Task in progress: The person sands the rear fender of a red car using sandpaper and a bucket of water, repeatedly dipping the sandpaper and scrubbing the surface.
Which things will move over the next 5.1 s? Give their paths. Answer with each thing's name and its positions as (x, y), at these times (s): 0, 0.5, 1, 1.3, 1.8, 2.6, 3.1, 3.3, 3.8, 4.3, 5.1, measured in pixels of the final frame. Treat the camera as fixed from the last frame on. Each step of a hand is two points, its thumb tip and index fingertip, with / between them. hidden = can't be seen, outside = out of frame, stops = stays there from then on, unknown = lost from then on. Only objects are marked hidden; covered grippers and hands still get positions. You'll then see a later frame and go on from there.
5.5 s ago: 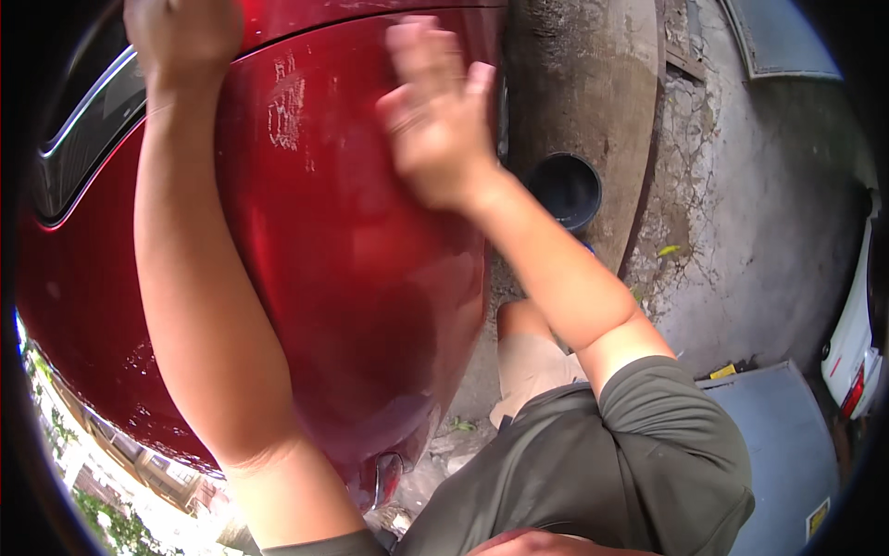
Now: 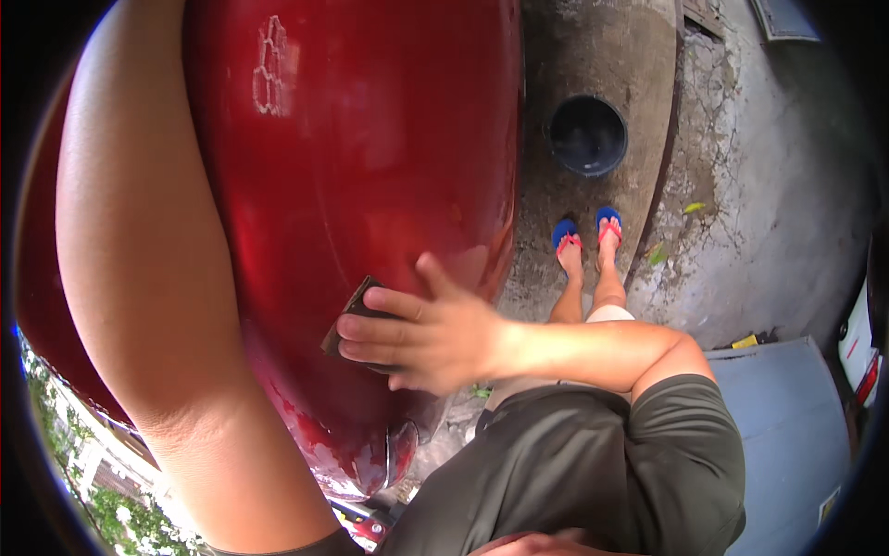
dark sandpaper pad: (361, 327) outside (294, 28) outside (354, 127) (701, 204) (746, 159) (710, 166) (596, 148) (581, 143) (610, 76)
right hand: (346, 278)/(303, 209) (291, 63)/outside (308, 133)/(299, 31) (345, 98)/outside (375, 194)/(346, 107) (702, 206)/(698, 183) (751, 165)/(742, 140) (715, 166)/(700, 150) (601, 146)/(586, 147) (581, 128)/(573, 128) (616, 75)/(603, 62)

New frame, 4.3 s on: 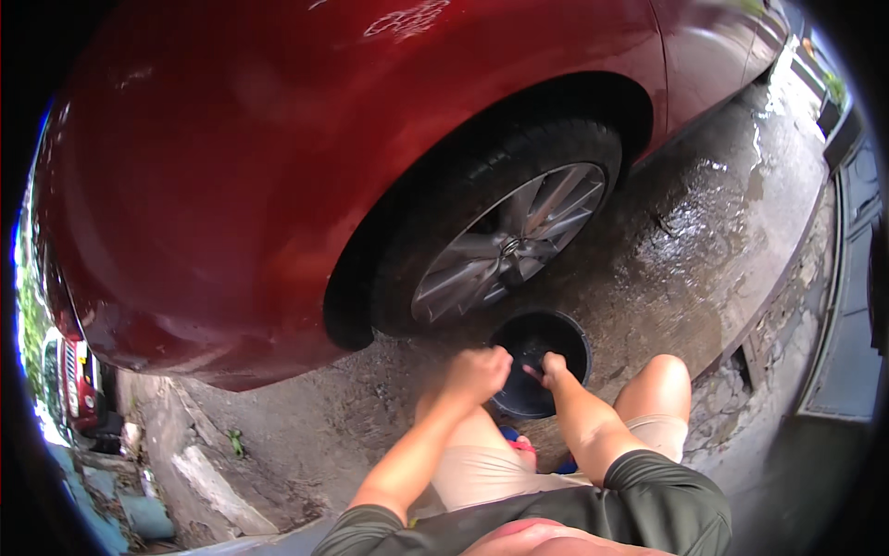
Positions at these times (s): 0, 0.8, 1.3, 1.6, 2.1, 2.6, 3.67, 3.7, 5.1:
dark sandpaper pad: (535, 364) (628, 325) (679, 7) (619, 285) (548, 379) (519, 370) (562, 372) (562, 373) hidden
black water bucket: (538, 363) (538, 363) (538, 363) (538, 363) (538, 363) (538, 363) (538, 363) (538, 363) (608, 313)
left hand: (508, 362)/(501, 357) (550, 350)/(542, 343) (574, 137)/(582, 93) (435, 180)/(478, 84) (423, 145)/(424, 21) (614, 75)/(655, 44) (373, 302)/(366, 253) (371, 303)/(367, 256) (523, 124)/(575, 37)
right hand: (549, 352)/(543, 345) (635, 328)/(635, 307) (704, 26)/(676, 19) (631, 283)/(624, 259) (546, 369)/(542, 358) (522, 359)/(516, 354) (562, 377)/(558, 370) (562, 377)/(559, 370) (616, 337)/(614, 336)

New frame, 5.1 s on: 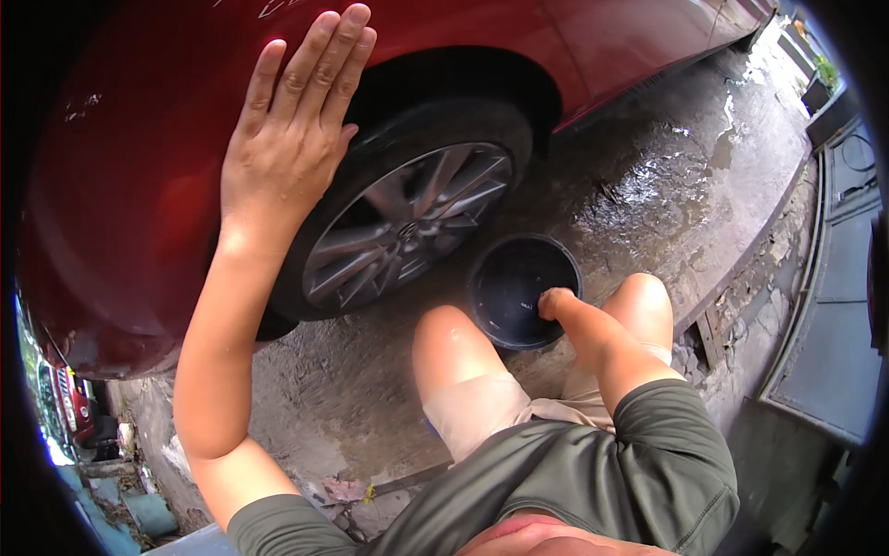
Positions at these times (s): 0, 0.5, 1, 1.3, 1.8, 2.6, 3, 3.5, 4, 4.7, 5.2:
dark sandpaper pad: hidden (544, 263) (536, 258) (577, 212) (539, 105) (538, 100) (549, 102) (564, 120) (551, 119) (540, 115) (560, 112)
black water bucket: (525, 291) (545, 280) (555, 272) stops
left hand: (353, 134)/(376, 36) (496, 141)/(529, 83) (565, 215)/(557, 172) (590, 262)/(575, 225) (621, 266)/(602, 242) (623, 280)/(617, 252) (644, 288)/(641, 249) (629, 343)/(634, 310) (620, 336)/(620, 302) stops
right hand: (543, 312)/(543, 310) (544, 275)/(540, 275) (539, 257)/(530, 257) (583, 200)/(572, 195) (526, 139)/(534, 95) (545, 129)/(539, 86) (559, 131)/(548, 84) (568, 144)/(548, 99) (569, 146)/(542, 94) (560, 140)/(536, 89) (564, 131)/(539, 87)

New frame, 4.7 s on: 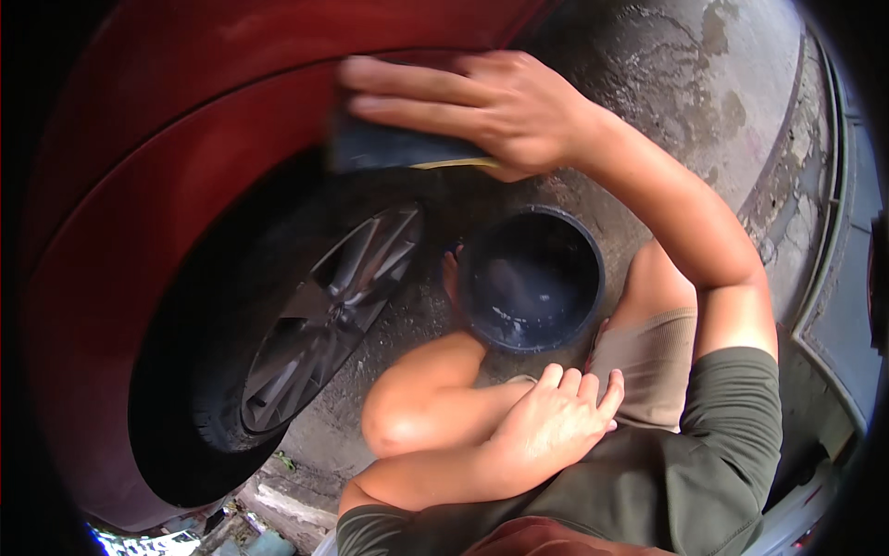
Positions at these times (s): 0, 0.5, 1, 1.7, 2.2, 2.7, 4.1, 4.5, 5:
dark sandpaper pad: (403, 133) (437, 111) (425, 117) (372, 139) (330, 158) (253, 213) (268, 196) (232, 229) (214, 228)
left hand: (609, 420)/(612, 373) (610, 421)/(610, 372) (613, 423)/(610, 372) (610, 427)/(610, 379) (613, 431)/(614, 380) (619, 432)/(618, 382) (621, 442)/(617, 390) (623, 437)/(621, 387) (620, 439)/(609, 395)
right hand: (464, 147)/(364, 100) (465, 132)/(366, 98) (471, 147)/(364, 100) (410, 152)/(281, 134) (396, 169)/(253, 142) (349, 170)/(182, 201) (370, 187)/(166, 176) (350, 199)/(150, 211) (320, 214)/(154, 220)

